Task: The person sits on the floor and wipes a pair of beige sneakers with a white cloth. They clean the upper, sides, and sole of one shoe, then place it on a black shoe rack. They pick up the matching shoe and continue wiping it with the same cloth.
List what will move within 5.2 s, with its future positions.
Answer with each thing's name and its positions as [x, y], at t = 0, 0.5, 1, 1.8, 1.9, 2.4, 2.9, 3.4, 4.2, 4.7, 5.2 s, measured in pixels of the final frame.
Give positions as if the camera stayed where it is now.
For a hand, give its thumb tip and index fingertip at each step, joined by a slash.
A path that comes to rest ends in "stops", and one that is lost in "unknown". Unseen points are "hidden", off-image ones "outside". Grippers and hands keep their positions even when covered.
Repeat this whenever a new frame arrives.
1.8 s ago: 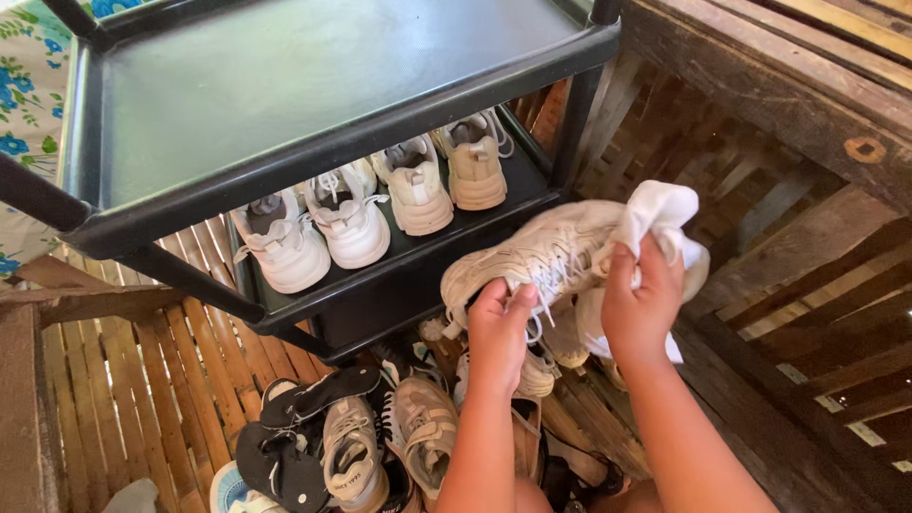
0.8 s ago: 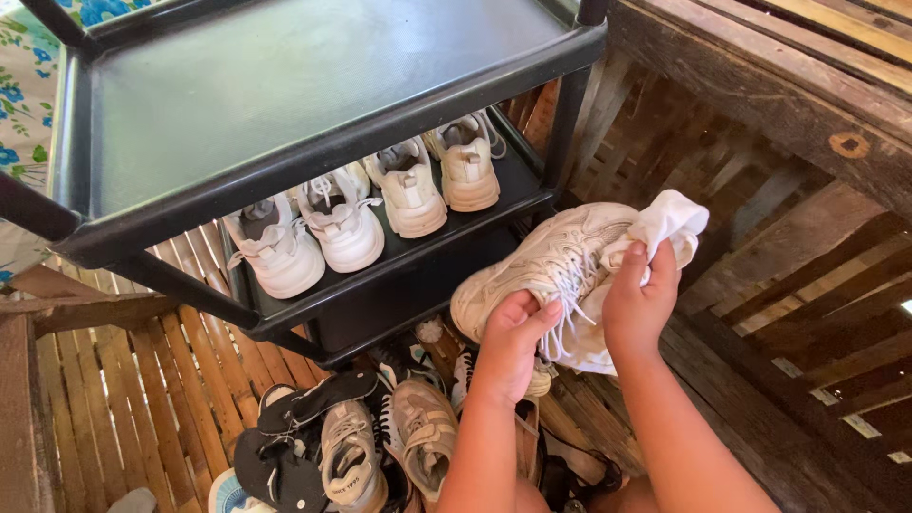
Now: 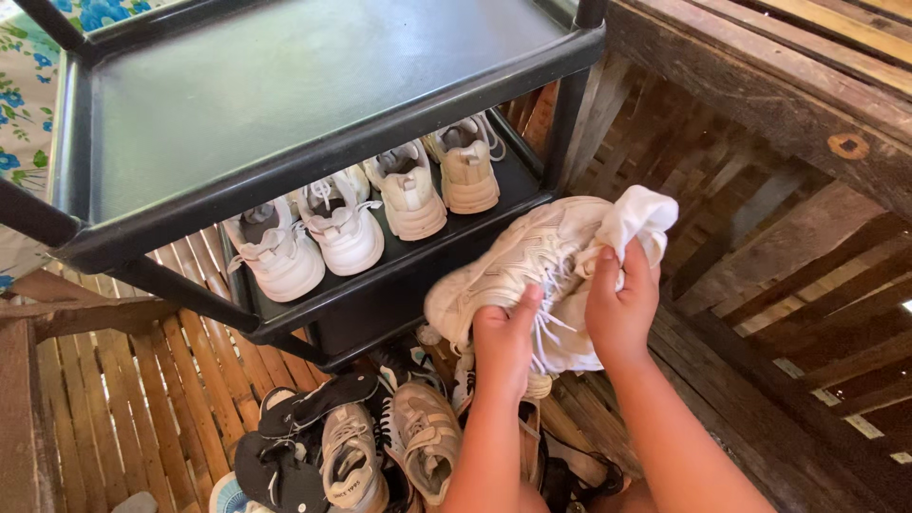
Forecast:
beige sneaker with white laces: [520, 266] [492, 282] [476, 278] [491, 280] [487, 281] [484, 284] [489, 286] [492, 286] [492, 279] [501, 267] [515, 267]
white cloth: [616, 264] [593, 276] [570, 311] [595, 304] [587, 295] [584, 323] [622, 275] [577, 332] [639, 258] [613, 269] [585, 310]
left hand: [531, 288]/[538, 302] [540, 301]/[545, 308] [526, 296]/[529, 298] [538, 298]/[539, 293] [539, 298]/[542, 292] [541, 304]/[544, 296] [542, 314]/[544, 293] [545, 323]/[551, 305] [534, 304]/[539, 300] [512, 292]/[520, 284] [483, 286]/[514, 270]
right hand: [605, 253]/[608, 231] [594, 262]/[593, 241] [582, 269]/[579, 257] [597, 269]/[587, 250] [594, 270]/[581, 252] [584, 280]/[566, 267] [577, 287]/[565, 280] [577, 292]/[558, 284] [634, 265]/[628, 244] [602, 273]/[596, 240] [594, 273]/[581, 238]

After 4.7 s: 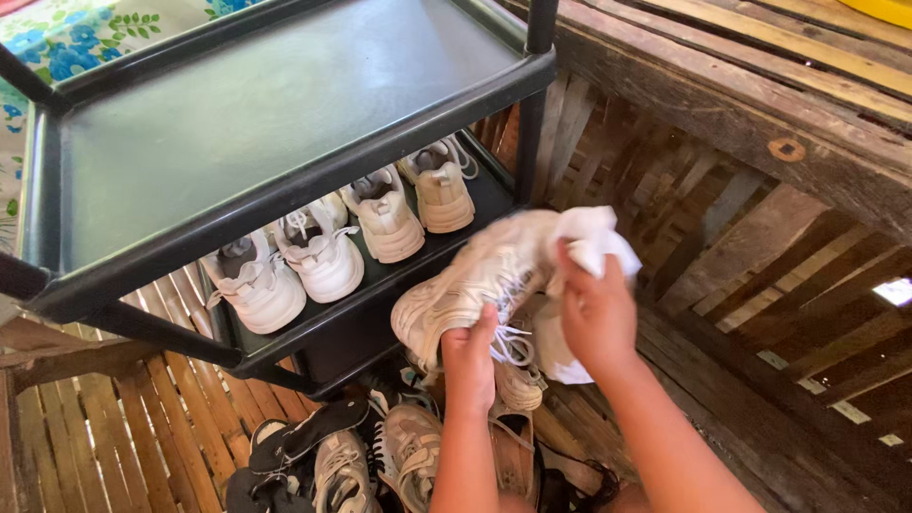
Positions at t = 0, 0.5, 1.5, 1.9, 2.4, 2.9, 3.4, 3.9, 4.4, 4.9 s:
beige sneaker with white laces: [477, 282] [490, 281] [493, 279] [522, 268] [534, 264] [503, 272] [488, 275] [484, 269] [480, 264] [477, 264]
white cloth: [584, 278] [559, 320] [568, 351] [545, 366] [547, 359] [610, 258] [549, 351] [568, 359] [564, 368] [541, 330]
left hand: [489, 306]/[497, 297] [460, 302]/[489, 284] [481, 320]/[486, 297] [515, 323]/[528, 308] [495, 306]/[502, 296] [491, 302]/[510, 291] [461, 293]/[501, 283] [435, 295]/[474, 270] [430, 297]/[468, 270] [441, 299]/[476, 273]
right hand: [574, 282]/[566, 251] [565, 283]/[551, 250] [566, 283]/[562, 274] [569, 264]/[535, 270] [578, 266]/[547, 265] [556, 287]/[576, 256] [545, 305]/[533, 287] [558, 298]/[549, 290] [544, 314]/[525, 299] [544, 307]/[529, 291]

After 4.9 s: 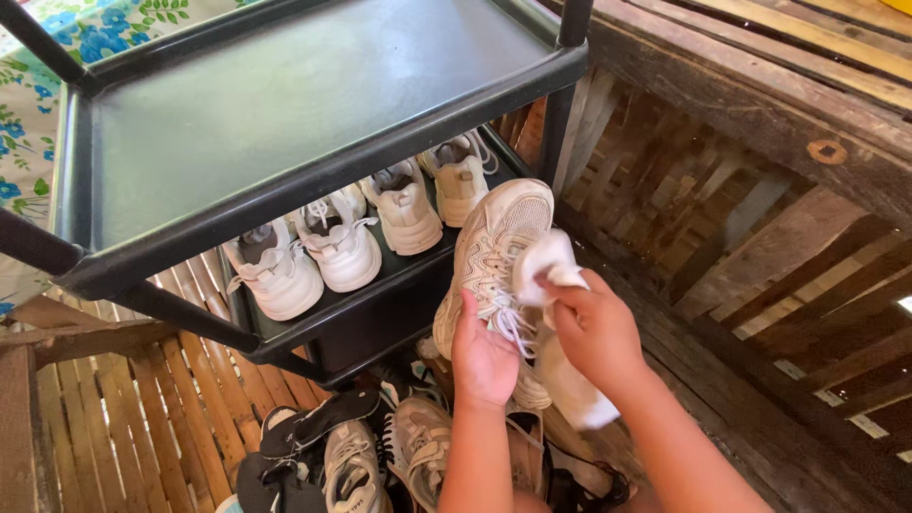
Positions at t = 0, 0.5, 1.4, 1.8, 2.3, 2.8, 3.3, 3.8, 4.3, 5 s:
beige sneaker with white laces: [497, 259] [501, 266] [511, 273] [524, 282] [503, 291] [512, 292] [503, 294] [494, 292] [489, 294] [486, 292]
white cloth: [560, 328] [579, 344] [572, 310] [619, 273] [589, 335] [592, 324] [586, 331] [592, 322] [565, 320] [587, 356]
left hand: [461, 293]/[495, 268] [464, 294]/[493, 271] [483, 305]/[507, 285] [485, 301]/[507, 282] [540, 303]/[539, 312] [521, 302]/[526, 299] [523, 305]/[527, 305] [504, 300]/[508, 297] [512, 299]/[516, 297] [485, 301]/[496, 299]
right hand: [564, 304]/[549, 287] [575, 307]/[554, 290] [561, 317]/[545, 294] [606, 273]/[594, 256] [597, 284]/[589, 262] [606, 282]/[597, 265] [602, 284]/[594, 265] [592, 281]/[587, 261] [572, 289]/[562, 267] [577, 300]/[563, 280]

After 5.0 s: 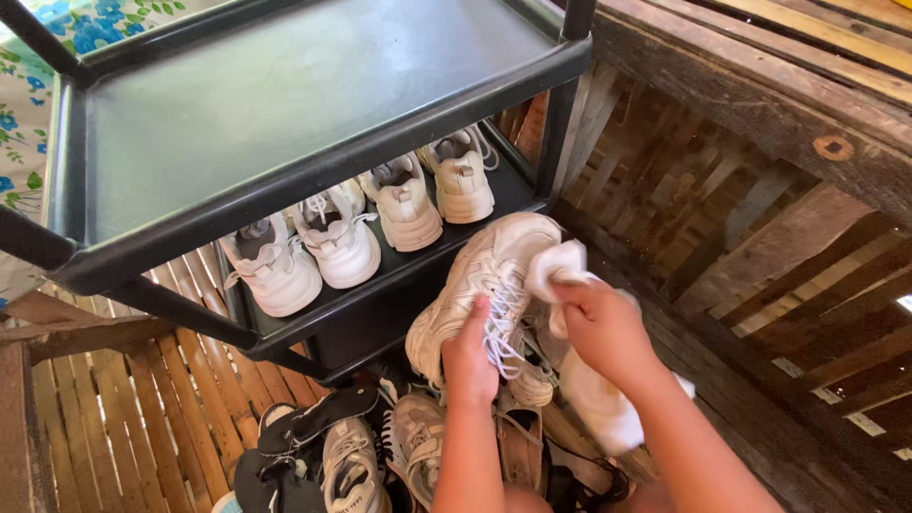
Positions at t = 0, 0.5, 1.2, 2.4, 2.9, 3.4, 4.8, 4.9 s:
beige sneaker with white laces: [482, 289] [492, 279] [479, 268] [538, 267] [496, 263] [476, 261] [490, 260] [491, 258]
white cloth: [584, 353] [563, 336] [587, 388] [581, 332] [591, 390] [554, 385] [563, 364] [548, 350]
left hand: [481, 298]/[492, 296] [462, 295]/[485, 277] [443, 298]/[463, 269] [537, 300]/[538, 292] [466, 292]/[478, 273] [444, 290]/[463, 271] [461, 295]/[475, 273] [461, 295]/[475, 273]
right hand: [574, 297]/[560, 276] [562, 297]/[548, 270] [549, 337]/[534, 326] [638, 261]/[612, 258] [545, 318]/[547, 296] [515, 367]/[501, 338] [538, 313]/[527, 283] [537, 314]/[526, 286]

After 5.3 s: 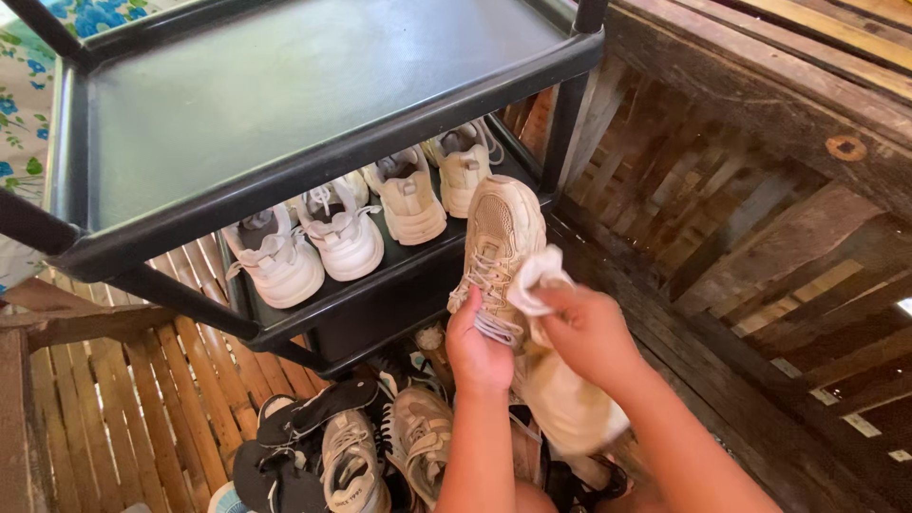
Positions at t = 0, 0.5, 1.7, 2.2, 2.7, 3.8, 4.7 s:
beige sneaker with white laces: [499, 254] [503, 251] [500, 256] [475, 264] [468, 264] [506, 260] [503, 275]
white cloth: [560, 363] [575, 358] [585, 375] [585, 360] [592, 392] [563, 315] [593, 357]
left hand: [471, 289]/[483, 267] [493, 289]/[490, 267] [487, 291]/[487, 268] [460, 289]/[470, 262] [453, 295]/[461, 266] [486, 288]/[482, 274] [549, 301]/[541, 281]
right hand: [545, 313]/[535, 292] [557, 294]/[568, 291] [553, 315]/[535, 295] [568, 304]/[553, 285] [538, 339]/[519, 324] [563, 291]/[557, 269] [607, 283]/[600, 268]

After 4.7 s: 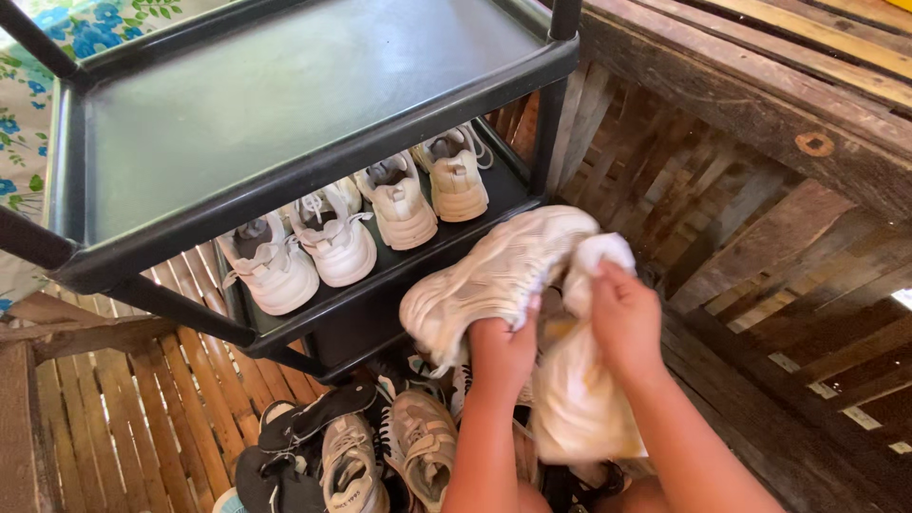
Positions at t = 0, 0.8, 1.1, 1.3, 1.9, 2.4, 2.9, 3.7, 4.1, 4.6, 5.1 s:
beige sneaker with white laces: [492, 278] [501, 296] [497, 298] [508, 296] [491, 301] [499, 304] [527, 270] [511, 266] [471, 275] [435, 273] [452, 297]
white cloth: [584, 356] [594, 337] [595, 308] [607, 326] [592, 296] [605, 306] [580, 319] [580, 352] [590, 411] [577, 401] [558, 364]
left hand: [537, 302]/[529, 283] [548, 336]/[557, 317] [550, 335]/[553, 312] [553, 334]/[557, 317] [569, 340]/[563, 331] [547, 326]/[549, 304] [501, 291]/[519, 291] [462, 285]/[488, 269] [428, 294]/[452, 266] [425, 293]/[443, 262] [437, 298]/[464, 269]
right hand: [596, 283]/[588, 269] [577, 296]/[561, 279] [568, 307]/[546, 292] [585, 295]/[564, 275] [570, 308]/[552, 284] [592, 291]/[582, 271] [574, 292]/[580, 261] [569, 294]/[550, 263] [545, 343]/[549, 352] [533, 323]/[521, 314] [566, 292]/[549, 279]

